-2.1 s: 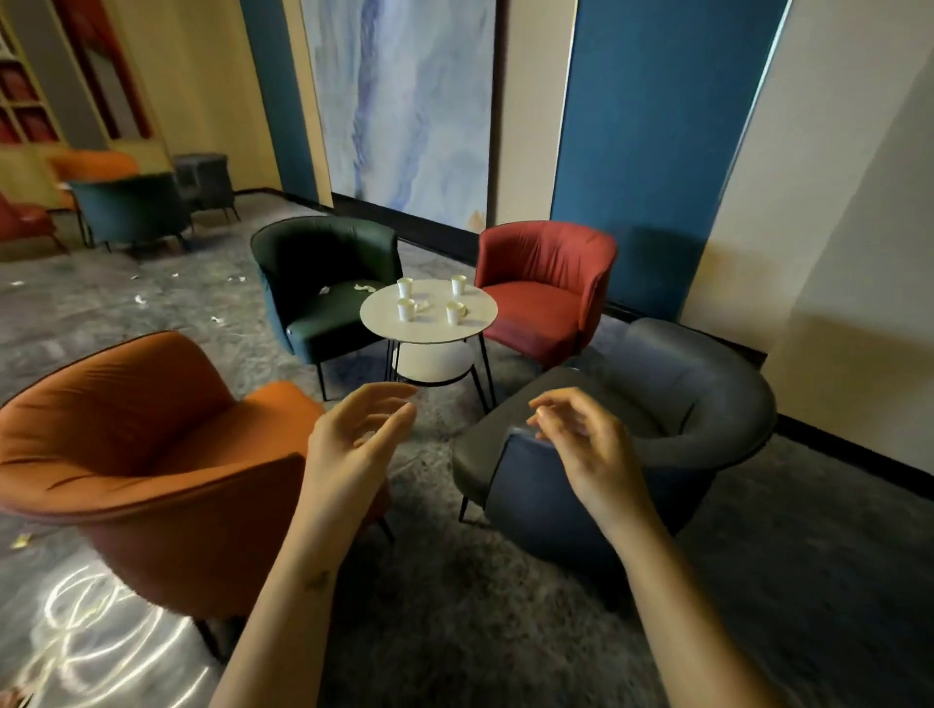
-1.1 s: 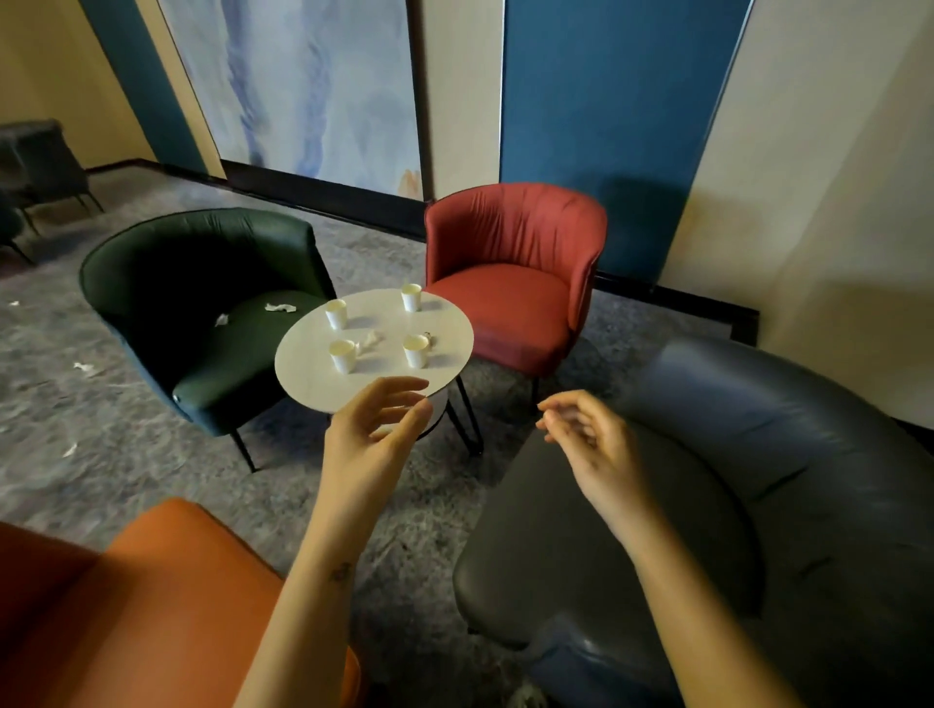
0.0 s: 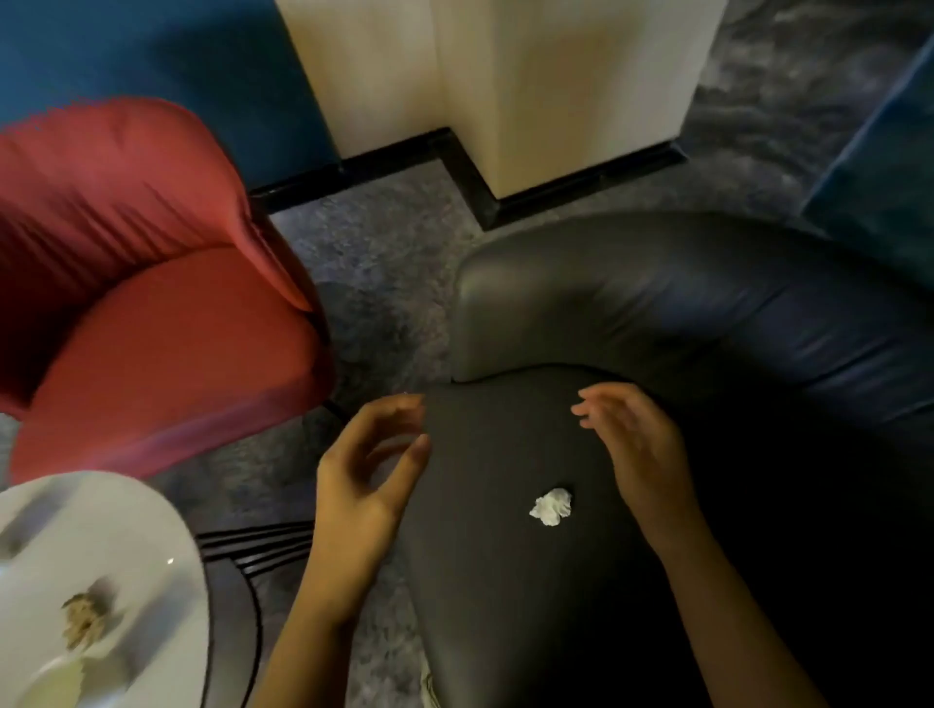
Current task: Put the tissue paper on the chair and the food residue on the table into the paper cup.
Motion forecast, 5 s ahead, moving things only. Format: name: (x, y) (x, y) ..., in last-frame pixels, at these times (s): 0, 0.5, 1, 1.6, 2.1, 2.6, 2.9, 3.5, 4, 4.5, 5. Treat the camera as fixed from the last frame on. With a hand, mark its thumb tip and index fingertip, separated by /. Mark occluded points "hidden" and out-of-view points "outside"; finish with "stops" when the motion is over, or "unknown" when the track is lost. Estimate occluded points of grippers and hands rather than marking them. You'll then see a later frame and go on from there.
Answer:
crumpled white tissue: (550, 507) (550, 507) (536, 527) (413, 583) outside hidden outside outside outside outside hidden
brown food residue clump: (85, 619) (85, 619) (85, 619) (85, 619) (85, 619) (85, 619) (85, 619) (85, 619) (104, 601) outside outside
left hand: (432, 435)/(436, 406) (486, 523)/(490, 502) (477, 550)/(482, 536) (416, 595)/(412, 555) outside unknown
right hand: (583, 408)/(579, 397) (539, 511)/(565, 476) (530, 531)/(533, 513) (425, 591)/(422, 581) outside outside outside (41, 616)/(16, 605) (109, 610)/(81, 612) outside outside

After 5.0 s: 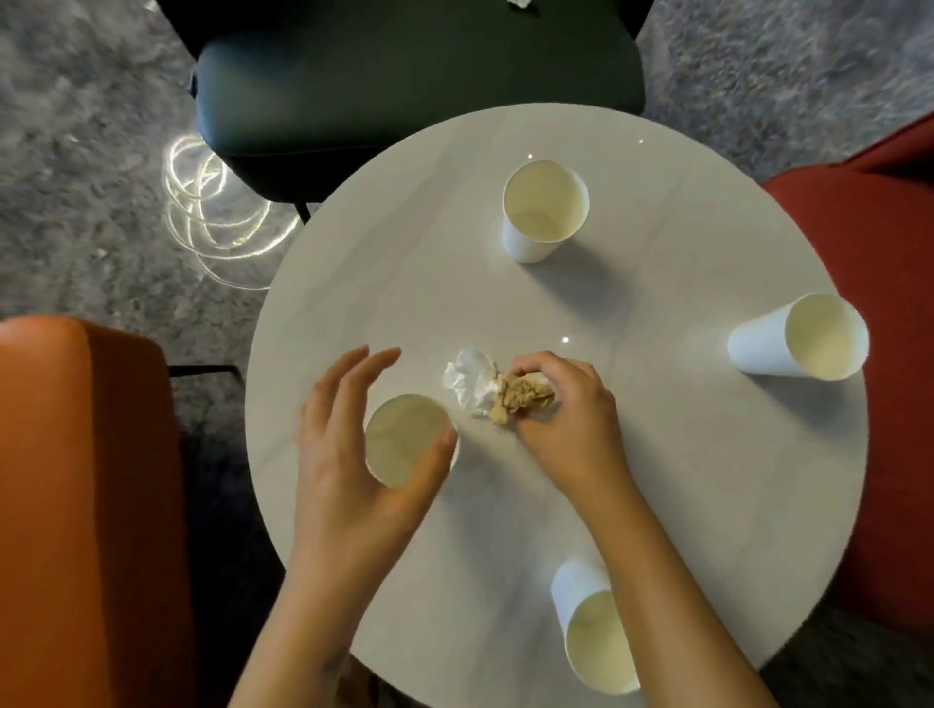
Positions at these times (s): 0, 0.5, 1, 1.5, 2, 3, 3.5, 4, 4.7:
brown food residue clump: (521, 396) (500, 425) (462, 462) (368, 428) (301, 399) (377, 498) (423, 558) (551, 644) (621, 484)
crumpled white tissue: (471, 380) (477, 388) (409, 415) hidden hidden hidden hidden hidden hidden
white paper cup: (410, 441) (410, 447) (378, 457) (377, 431) (329, 398) (396, 474) (456, 550) (575, 614) (631, 469)
white paper cup: (598, 631) (598, 631) (598, 631) (598, 631) (598, 631) (598, 631) (598, 631) (605, 606) hidden
left hand: (457, 434)/(410, 348) (451, 487)/(386, 400) (442, 493)/(358, 384) (416, 485)/(356, 370) (357, 447)/(319, 347) (415, 546)/(409, 419) (479, 618)/(463, 493) outside/(582, 539) (669, 540)/(621, 411)
right hand: (500, 417)/(503, 381) (498, 426)/(492, 409) (423, 483)/(414, 415) (374, 452)/(380, 396) (389, 427)/(377, 395) (384, 503)/(410, 452) (523, 626)/(552, 575) (537, 597)/(682, 584) (661, 482)/(811, 427)

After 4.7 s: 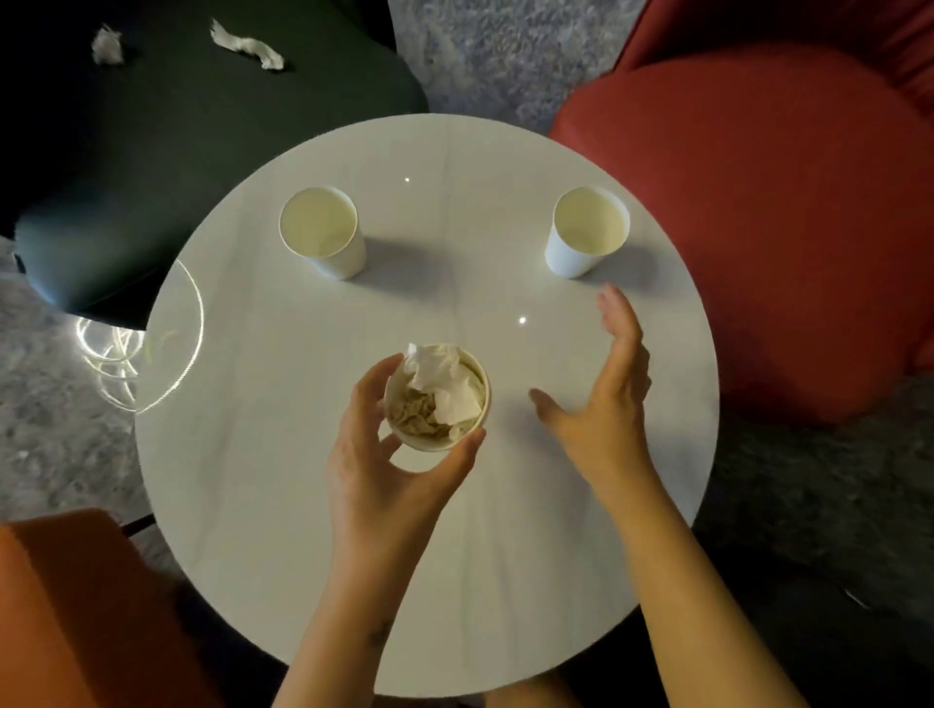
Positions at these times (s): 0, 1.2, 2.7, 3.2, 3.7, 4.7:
brown food residue clump: (417, 413) (319, 351) outside outside outside outside
white paper cup: (436, 399) (329, 330) outside outside outside outside
white paper cup: (587, 229) (404, 311) hidden hidden hidden hidden
left hand: (484, 438)/(409, 357) (387, 364)/(288, 294) outside outside outside outside
right hand: (522, 398)/(594, 294) (351, 354)/(443, 235) (60, 257)/(135, 241) outside outside (93, 69)/(99, 29)

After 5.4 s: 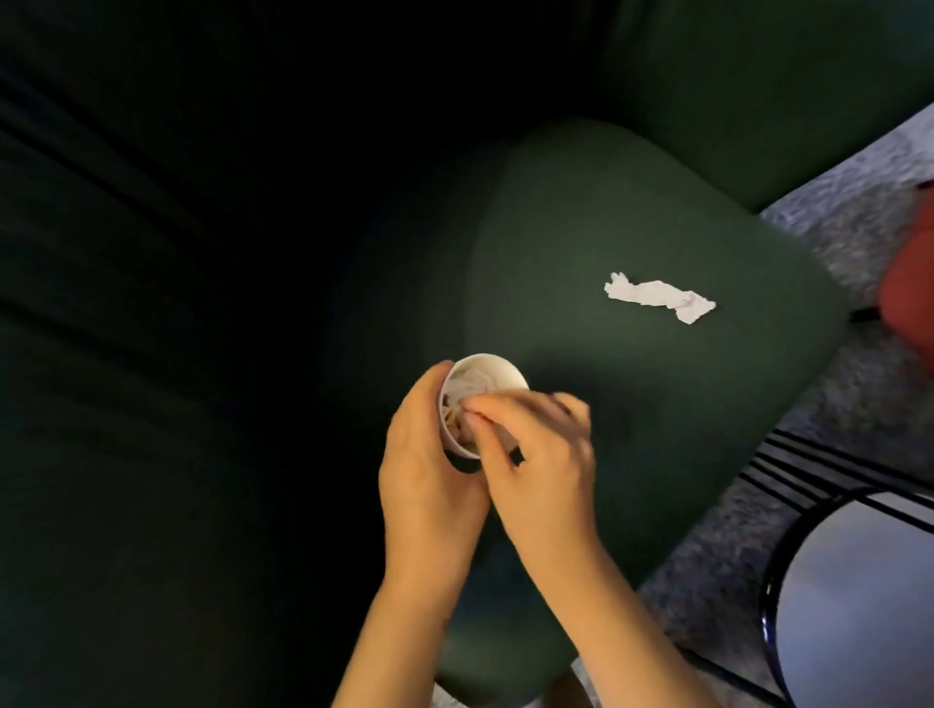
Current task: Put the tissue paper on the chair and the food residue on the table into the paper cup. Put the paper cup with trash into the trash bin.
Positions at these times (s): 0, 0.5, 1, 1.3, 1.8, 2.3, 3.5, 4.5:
brown food residue clump: (457, 420) (472, 412) (486, 405) (494, 401) hidden hidden hidden hidden
white paper cup: (483, 404) (515, 366) (507, 375) (500, 370) (551, 422) hidden hidden hidden
small white tissue wad: (474, 388) (520, 368) (511, 378) (510, 375) hidden hidden hidden hidden
long twisted white tissue: (660, 296) (660, 296) (610, 307) (580, 329) (548, 375) hidden hidden hidden
left hand: (506, 430)/(467, 362) (548, 410)/(524, 378) (535, 412)/(516, 382) (537, 406)/(501, 350) (648, 471)/(546, 329) unknown
right hand: (473, 404)/(468, 402) (620, 325)/(615, 306) (594, 317)/(600, 299) (579, 330)/(588, 320) (571, 399)/(523, 417) unknown

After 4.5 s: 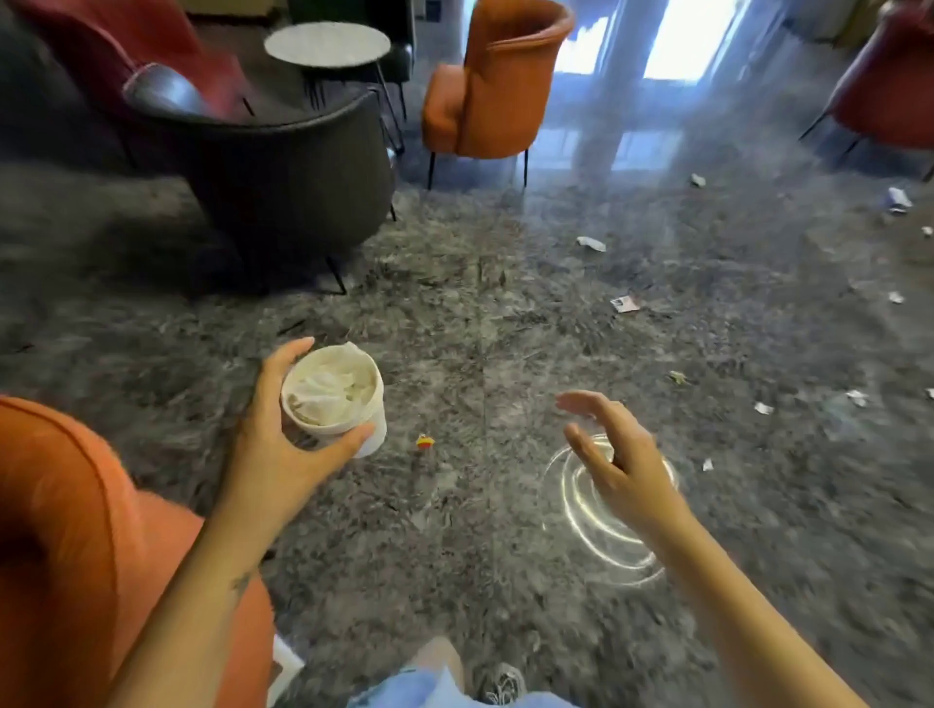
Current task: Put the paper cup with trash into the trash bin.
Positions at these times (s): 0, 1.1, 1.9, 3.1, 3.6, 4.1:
white paper cup: (334, 394) outside outside outside outside hidden
long twisted white tissue: (331, 387) outside outside outside outside hidden
left hand: (371, 435)/(321, 346) outside outside outside outside outside
right hand: (559, 423)/(550, 404) (50, 121)/(36, 117) outside outside outside outside

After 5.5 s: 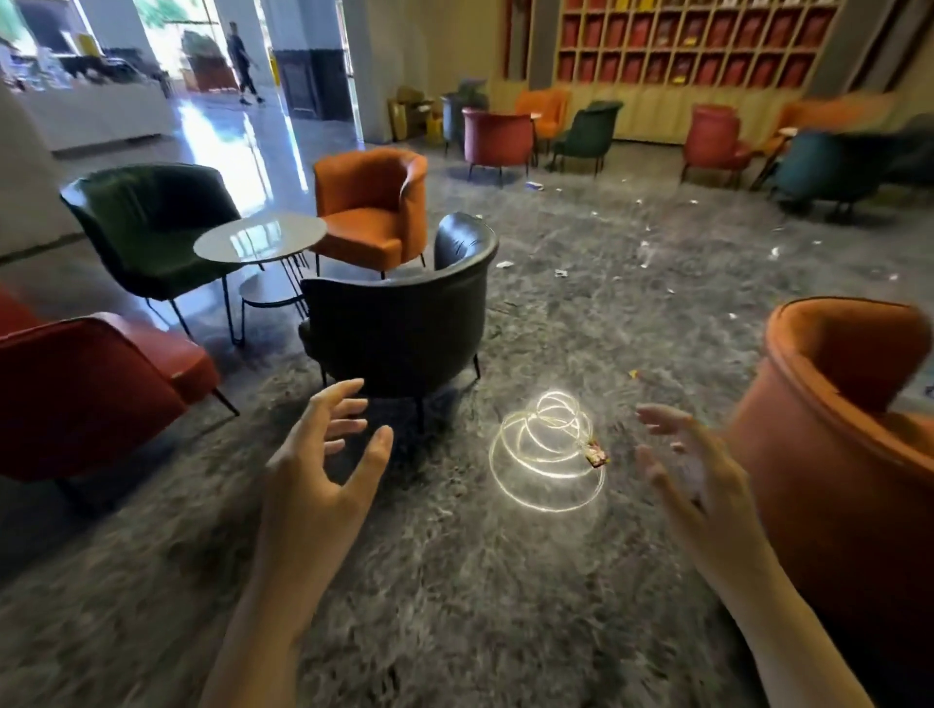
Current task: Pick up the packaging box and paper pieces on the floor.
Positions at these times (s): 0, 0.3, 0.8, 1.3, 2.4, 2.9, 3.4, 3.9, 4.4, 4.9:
red and yellow packaging box: (595, 454) (595, 454) (595, 454) (595, 454) (595, 454) (596, 452) (600, 442) (617, 389) (641, 291) (627, 228)
left hand: (388, 427)/(369, 386) (491, 303)/(476, 280) (539, 219)/(539, 207) (605, 231)/(602, 222) (591, 429)/(594, 417) (592, 454)/(595, 439) (594, 431)/(597, 420) (593, 380)/(588, 374) (630, 287)/(624, 281) (634, 231)/(621, 224)
right hand: (635, 449)/(630, 412) (649, 342)/(648, 331) (656, 264)/(663, 262) (671, 262)/(675, 262) (610, 436)/(616, 429) (592, 460)/(604, 443) (604, 443)/(606, 441) (619, 393)/(622, 390) (643, 295)/(646, 293) (625, 235)/(628, 229)

